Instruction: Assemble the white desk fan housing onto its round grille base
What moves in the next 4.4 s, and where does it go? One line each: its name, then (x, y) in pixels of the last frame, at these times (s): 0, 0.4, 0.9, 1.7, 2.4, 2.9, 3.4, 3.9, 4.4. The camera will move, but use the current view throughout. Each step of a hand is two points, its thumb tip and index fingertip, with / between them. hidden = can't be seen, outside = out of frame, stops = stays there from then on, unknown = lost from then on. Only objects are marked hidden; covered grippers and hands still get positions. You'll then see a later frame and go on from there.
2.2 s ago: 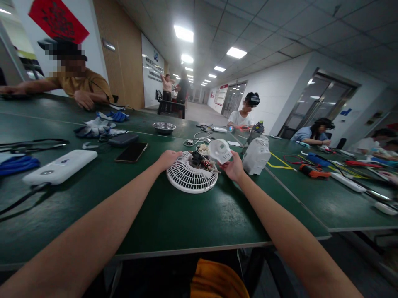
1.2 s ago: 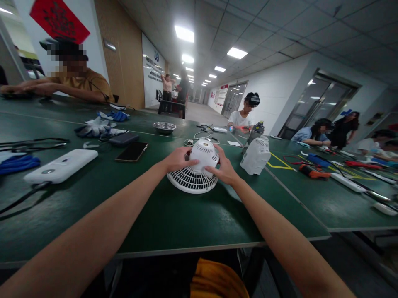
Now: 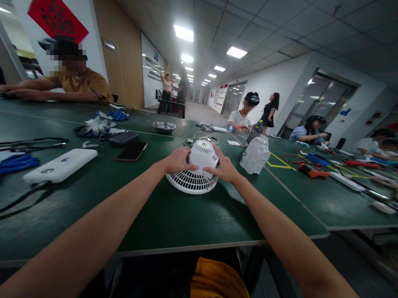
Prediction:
round white fan grille with motor: (192, 177) (197, 175) (197, 175) (196, 175) (196, 168) (201, 156) (201, 159) (198, 158) (197, 159)
white vented fan motor housing: (203, 156) (203, 156) (204, 157) (204, 158) (210, 152) (213, 158) (227, 153) (235, 160) (235, 160)
left hand: (197, 167)/(197, 153) (200, 171)/(200, 138) (202, 171)/(203, 142) (201, 171)/(202, 142) (179, 141)/(181, 152) (184, 140)/(184, 148) (187, 144)/(185, 149) (185, 146)/(182, 152) (185, 146)/(182, 152)
right hand: (205, 168)/(211, 143) (208, 168)/(212, 144) (211, 172)/(210, 145) (206, 172)/(210, 145) (209, 167)/(219, 142) (217, 154)/(209, 157) (224, 155)/(231, 146) (244, 151)/(250, 144) (248, 157)/(264, 154)

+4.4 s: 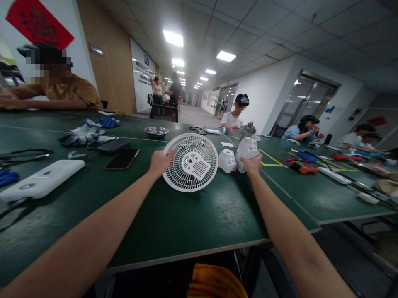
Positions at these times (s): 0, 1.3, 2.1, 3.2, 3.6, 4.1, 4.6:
white vented fan motor housing: (228, 161) (228, 161) (225, 161) (224, 148) (226, 147) (232, 149) (241, 148)
white vented fan motor housing: (248, 150) (238, 140) (234, 141) (241, 138) (242, 139) (244, 140) (248, 139)
white vented fan motor housing: (244, 162) (232, 152) (229, 152) (227, 138) (229, 138) (236, 139) (245, 138)
right hand: (241, 158)/(256, 154) (232, 150)/(248, 142) (226, 160)/(239, 152) (229, 159)/(239, 152) (231, 159)/(244, 152) (234, 159)/(246, 156) (244, 152)/(258, 145)

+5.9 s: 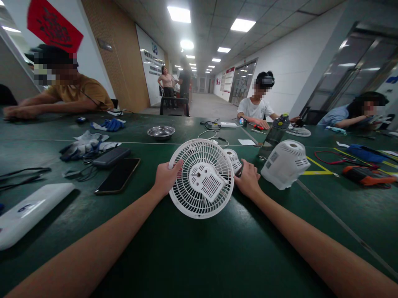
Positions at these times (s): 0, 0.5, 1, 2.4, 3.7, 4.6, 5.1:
round white fan grille with motor: (201, 179) (204, 176) (204, 193) (202, 194) (200, 205) (198, 209) (198, 209)
white vented fan motor housing: (231, 162) (233, 159) (233, 159) (235, 160) (214, 175) (212, 179) (211, 178)
left hand: (183, 161)/(183, 165) (176, 157)/(177, 165) (177, 155)/(184, 170) (186, 168)/(187, 166) (203, 193)/(205, 170) (202, 195)/(205, 173) (201, 195)/(204, 175)
right hand: (231, 171)/(242, 159) (230, 178)/(217, 173) (232, 190)/(237, 167) (246, 162)/(248, 157) (224, 193)/(227, 166) (223, 194)/(225, 165) (220, 194)/(222, 164)

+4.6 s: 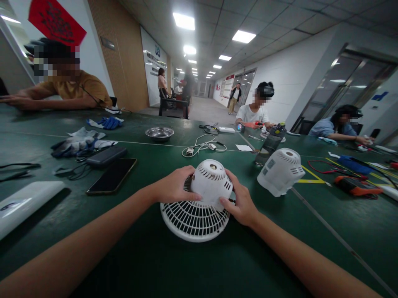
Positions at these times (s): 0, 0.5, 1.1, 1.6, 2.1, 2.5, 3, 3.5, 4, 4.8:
round white fan grille with motor: (195, 214) (195, 214) (194, 218) (201, 212) (209, 215) (209, 212) (211, 205) (218, 178) (209, 189) (195, 179)
white vented fan motor housing: (211, 183) (210, 182) (211, 185) (212, 187) (214, 192) (215, 192) (222, 180) (233, 189) (229, 193) (249, 178)
left hand: (200, 199)/(204, 177) (198, 199)/(203, 179) (200, 204)/(206, 177) (202, 201)/(209, 166) (208, 216)/(213, 169) (207, 216)/(213, 170) (205, 188)/(203, 163) (182, 165)/(189, 161) (192, 171)/(189, 170) (184, 169)/(180, 169)
right hand: (220, 198)/(224, 170) (217, 199)/(221, 168) (215, 207)/(220, 172) (215, 214)/(224, 170) (226, 217)/(221, 177) (228, 214)/(222, 177) (223, 200)/(234, 167) (243, 180)/(238, 171) (233, 184)/(223, 182) (275, 173)/(286, 161)

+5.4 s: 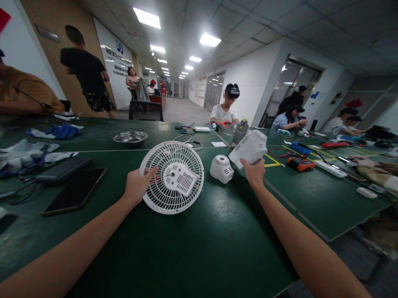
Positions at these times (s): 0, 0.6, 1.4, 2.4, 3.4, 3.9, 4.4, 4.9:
round white fan grille with motor: (172, 177) (173, 177) (173, 177) (175, 177) (181, 186) (175, 197) stops
white vented fan motor housing: (221, 169) (236, 169) (242, 170) stops
white vented fan motor housing: (253, 145) (252, 142) (256, 144) (208, 166) (197, 163) (197, 163) (203, 166) (206, 163)
right hand: (241, 160)/(255, 157) (242, 160)/(256, 154) (252, 155)/(266, 149) (209, 177)/(216, 168) (202, 184)/(206, 166) (201, 184)/(203, 167) (208, 176)/(213, 159) (218, 163)/(214, 164)

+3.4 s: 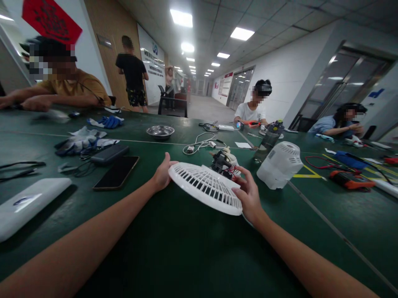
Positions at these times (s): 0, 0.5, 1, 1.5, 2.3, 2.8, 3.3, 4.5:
round white fan grille with motor: (206, 185) (198, 195) (198, 195) (199, 196) (199, 200) (200, 201) (202, 205) (201, 205)
white vented fan motor housing: (229, 161) (229, 161) (230, 168) (235, 166) (215, 173) (213, 177) (219, 178) (212, 176)
right hand: (229, 188)/(234, 168) (227, 187)/(230, 169) (233, 179)/(239, 161) (246, 167)/(240, 166) (224, 189)/(232, 167) (221, 193)/(226, 166) (222, 195)/(227, 166) (217, 192)/(222, 164)

